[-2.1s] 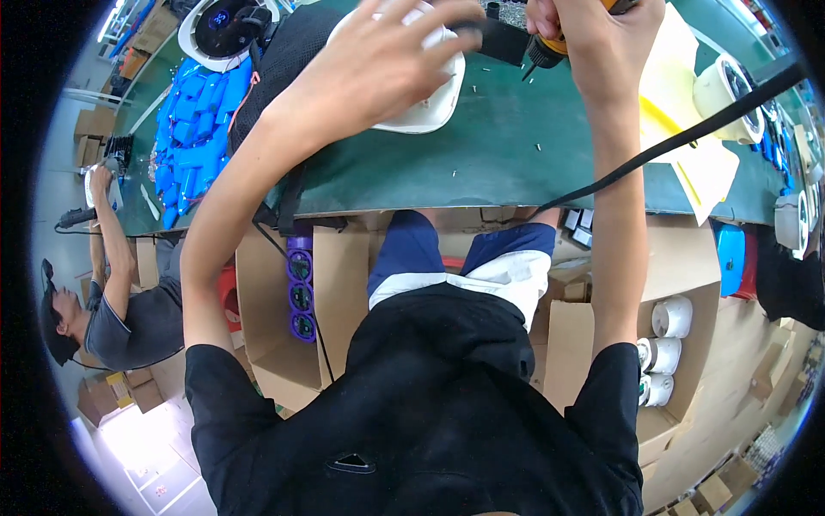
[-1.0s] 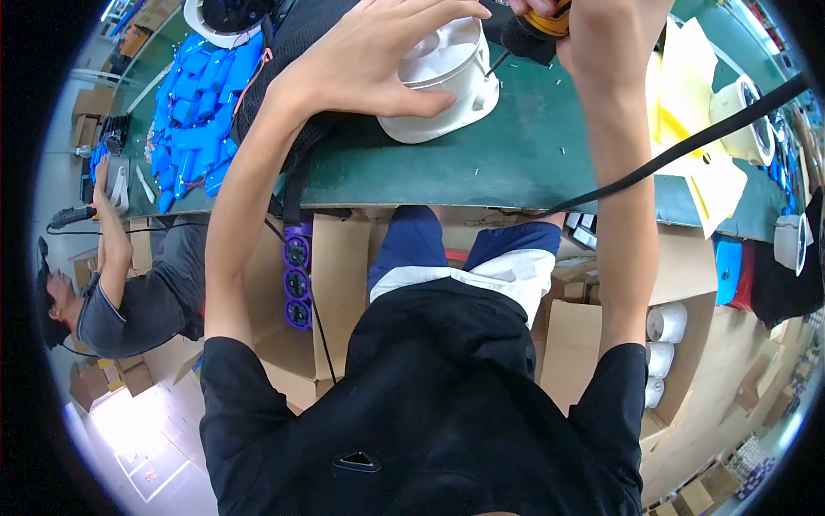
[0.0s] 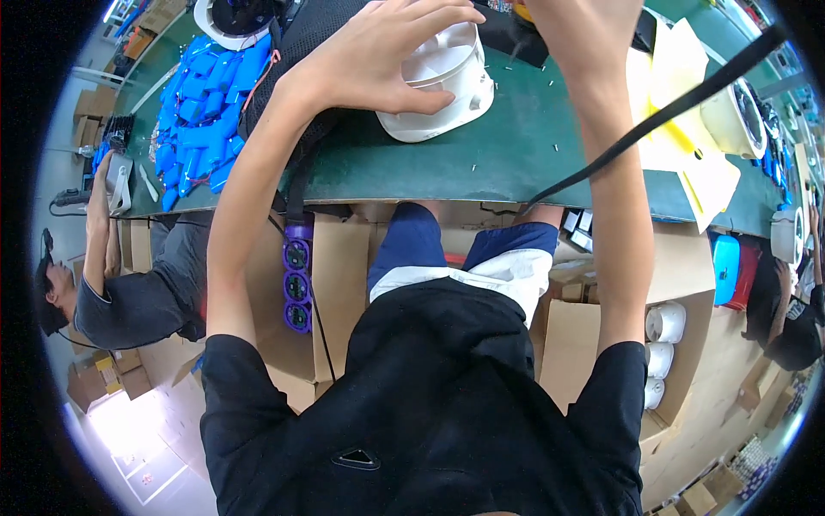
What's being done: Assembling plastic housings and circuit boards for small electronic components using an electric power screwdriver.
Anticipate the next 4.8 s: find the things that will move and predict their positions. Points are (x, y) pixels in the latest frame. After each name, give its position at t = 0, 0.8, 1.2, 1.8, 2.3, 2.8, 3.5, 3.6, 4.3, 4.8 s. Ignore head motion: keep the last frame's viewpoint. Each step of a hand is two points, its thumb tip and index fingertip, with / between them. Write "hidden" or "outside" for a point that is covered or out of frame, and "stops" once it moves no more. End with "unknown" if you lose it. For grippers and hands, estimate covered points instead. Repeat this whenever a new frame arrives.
white plastic fan housing: (438, 72) (413, 53) (442, 67) (412, 63) (433, 58) (460, 100) (486, 85) (491, 84) outside outside
yellow electric screwdriver: (522, 13) (604, 19) (612, 25) (645, 7) (660, 6) (671, 14) (682, 14) (681, 18) (707, 38) (742, 125)
left hand: (434, 84)/(478, 15) (440, 79)/(469, 57) (443, 31)/outside (325, 123)/(317, 88) (419, 104)/(357, 40) (391, 119)/(389, 103) (411, 87)/(392, 61) (405, 85)/(387, 64) outside outside
right hand: outside outside outside outside (661, 29)/(655, 4) (671, 46)/(665, 20) (605, 15)/outside (600, 17)/(613, 2) (637, 35)/(645, 20) (676, 89)/(696, 75)

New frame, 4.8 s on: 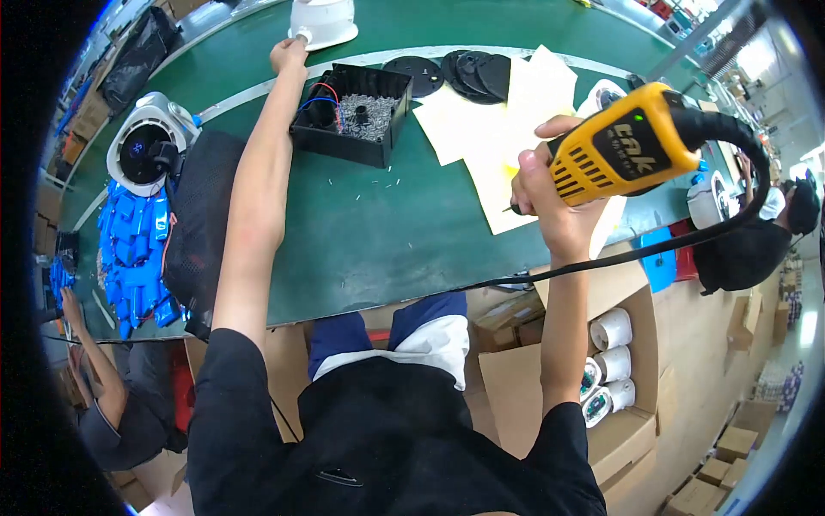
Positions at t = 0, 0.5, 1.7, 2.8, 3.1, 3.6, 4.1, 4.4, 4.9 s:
white plastic fan housing: (324, 21) (290, 77) hidden hidden hidden hidden hidden hidden hidden
yellow electric screwdriver: (619, 147) (572, 47) (322, 157) stops
black box of screws: (352, 115) (368, 115) (548, 296) (425, 309) (425, 307) (450, 304) (455, 307) (446, 309) (459, 309)
left hand: (303, 31)/(295, 36) (376, 93)/(360, 82) (369, 145)/(372, 117) (408, 215)/(398, 167) (436, 184)/(449, 170) (466, 257)/(471, 291) (474, 241)/(494, 288) (396, 165)/(395, 128) (454, 269)/(473, 272)
right hand: (522, 151)/(543, 127) (430, 142)/(449, 39) (605, 316)/(603, 286) (436, 308)/(476, 291) (432, 310)/(472, 297) (455, 305)/(493, 299) (458, 310)/(499, 302) (457, 321)/(495, 310) (472, 323)/(509, 311)

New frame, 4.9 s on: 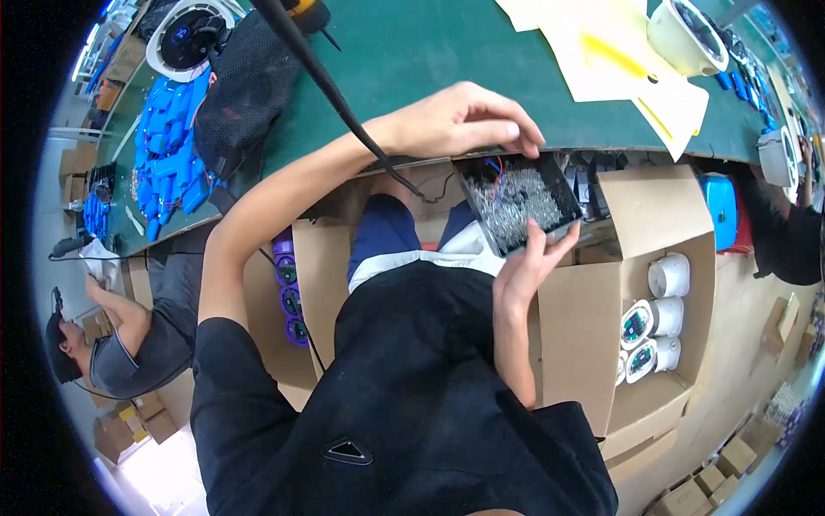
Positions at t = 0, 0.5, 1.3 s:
black box of screws: (518, 201) (599, 169) (445, 22)
left hand: (515, 134)/(537, 143) (365, 113)/(380, 118) (360, 109)/(370, 98)
right hand: (533, 219)/(572, 215) (649, 206)/(655, 178) (484, 29)/(523, 21)

